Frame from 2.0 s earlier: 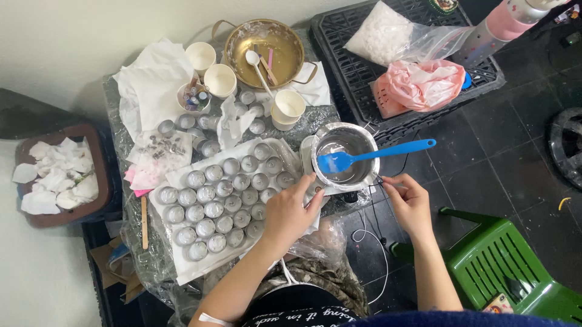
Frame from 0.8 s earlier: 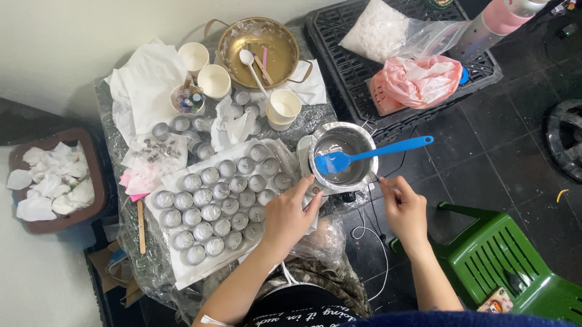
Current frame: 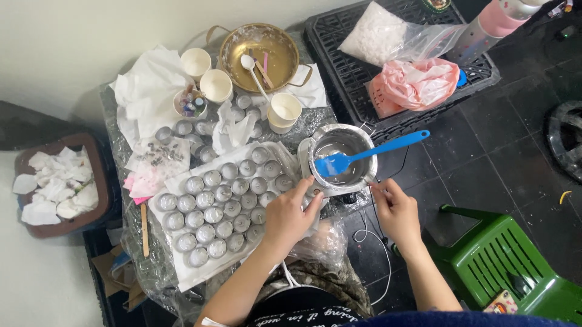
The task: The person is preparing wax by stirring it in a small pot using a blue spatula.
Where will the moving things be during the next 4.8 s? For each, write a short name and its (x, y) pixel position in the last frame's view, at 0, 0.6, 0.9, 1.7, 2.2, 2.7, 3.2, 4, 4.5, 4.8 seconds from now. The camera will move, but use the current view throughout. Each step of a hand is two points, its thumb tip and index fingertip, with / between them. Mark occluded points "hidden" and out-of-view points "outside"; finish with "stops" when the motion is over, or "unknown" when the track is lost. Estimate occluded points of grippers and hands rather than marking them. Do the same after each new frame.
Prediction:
right hand: (374, 189)/(376, 190) (375, 192)/(377, 193) (382, 190)/(383, 189) (371, 194)/(375, 196) (371, 195)/(373, 196) (386, 191)/(379, 187) (386, 189)/(376, 184) (377, 196)/(376, 192) (385, 193)/(382, 193) (385, 199)/(376, 186)

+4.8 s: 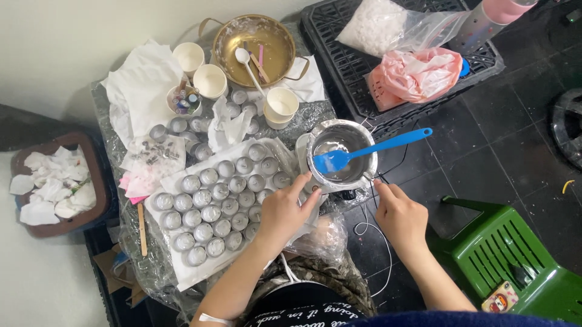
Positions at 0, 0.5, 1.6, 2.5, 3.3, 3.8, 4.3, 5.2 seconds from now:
left hand: (319, 192)/(310, 174) (319, 193)/(311, 176) (320, 194)/(310, 173) (320, 196)/(310, 177) (320, 196)/(310, 176) (321, 196)/(309, 177) (323, 199)/(303, 192) (310, 203)/(298, 193)
right hand: (384, 195)/(375, 182) (382, 194)/(375, 191) (383, 182)/(382, 181) (376, 177)/(369, 161) (362, 165)/(380, 173) (368, 193)/(372, 190) (372, 193)/(373, 190) (374, 190)/(374, 187)

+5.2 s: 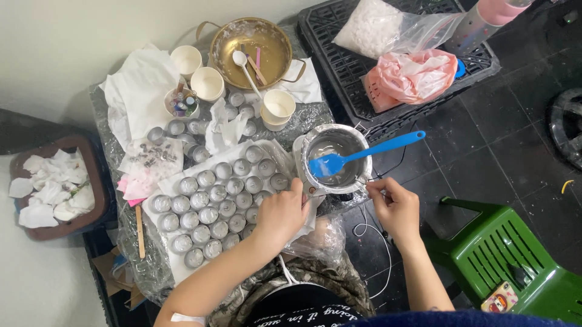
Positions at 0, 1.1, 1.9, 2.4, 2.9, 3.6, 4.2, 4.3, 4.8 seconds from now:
left hand: (308, 202)/(295, 193) (317, 192)/(296, 192) (317, 194)/(297, 195) (318, 193)/(297, 194) (318, 194)/(297, 196) (317, 196)/(301, 173) stops
right hand: (371, 189)/(371, 187) (375, 178)/(375, 173) (376, 172)/(377, 167) (376, 163)/(374, 156) (357, 166)/(386, 175) (377, 157)/(372, 151) (371, 158)/(370, 155) (372, 157)/(371, 154) (376, 165)/(373, 159)

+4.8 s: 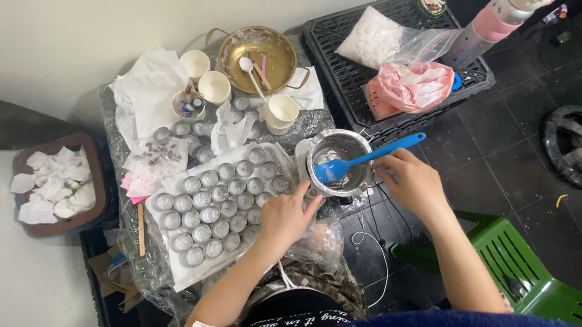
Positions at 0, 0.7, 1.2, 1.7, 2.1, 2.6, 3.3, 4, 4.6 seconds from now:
right hand: (377, 173)/(374, 167) (387, 171)/(382, 168) (381, 174)/(376, 171) (385, 178)/(375, 170) (384, 184)/(373, 170) (385, 175)/(377, 167) (381, 173)/(378, 169) (381, 178)/(374, 172) (378, 179)/(371, 175)

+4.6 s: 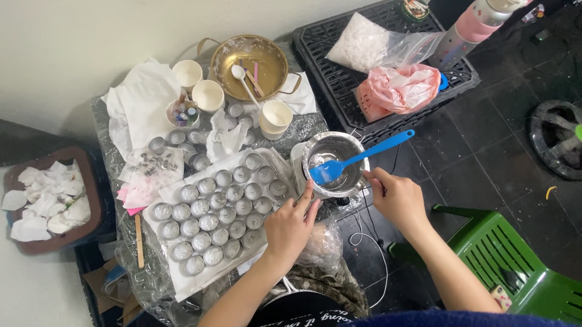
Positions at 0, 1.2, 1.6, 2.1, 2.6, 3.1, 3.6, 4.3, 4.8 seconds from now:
left hand: (319, 204)/(313, 181) (320, 203)/(313, 180) (320, 203)/(314, 180) (321, 206)/(313, 181) (320, 205)/(311, 181) (322, 206)/(313, 180) (325, 207)/(310, 178) (324, 199)/(310, 173) (311, 188)/(300, 165)
right hand: (373, 180)/(366, 176) (377, 180)/(378, 170) (377, 182)/(374, 180) (376, 181)/(375, 178) (376, 182)/(376, 184) (375, 187)/(373, 187) (362, 158)/(368, 154) (342, 154)/(345, 151) (340, 152)/(347, 150)

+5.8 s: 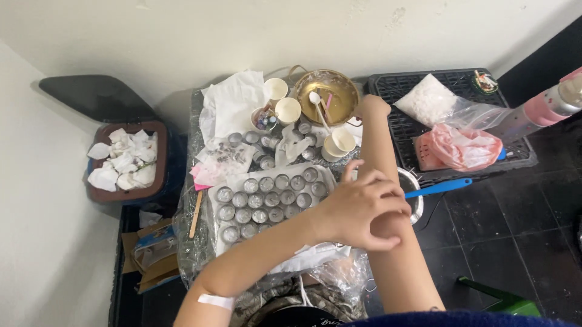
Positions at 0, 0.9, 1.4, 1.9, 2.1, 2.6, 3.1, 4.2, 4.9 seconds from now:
left hand: (396, 243)/(400, 211) (400, 222)/(436, 186) (354, 231)/(353, 207) (362, 228)/(354, 205) (363, 228)/(354, 206) (362, 226)/(354, 206) (364, 224)/(354, 205) (364, 226)/(354, 206) (360, 230)/(351, 215)
right hand: (358, 118)/(361, 113) (395, 104)/(398, 107) (425, 222)/(425, 214) (423, 221)/(423, 216) (421, 215)/(421, 211) (427, 216)/(422, 210) (424, 219)/(420, 215) (411, 216)/(436, 225) (424, 223)/(422, 214)

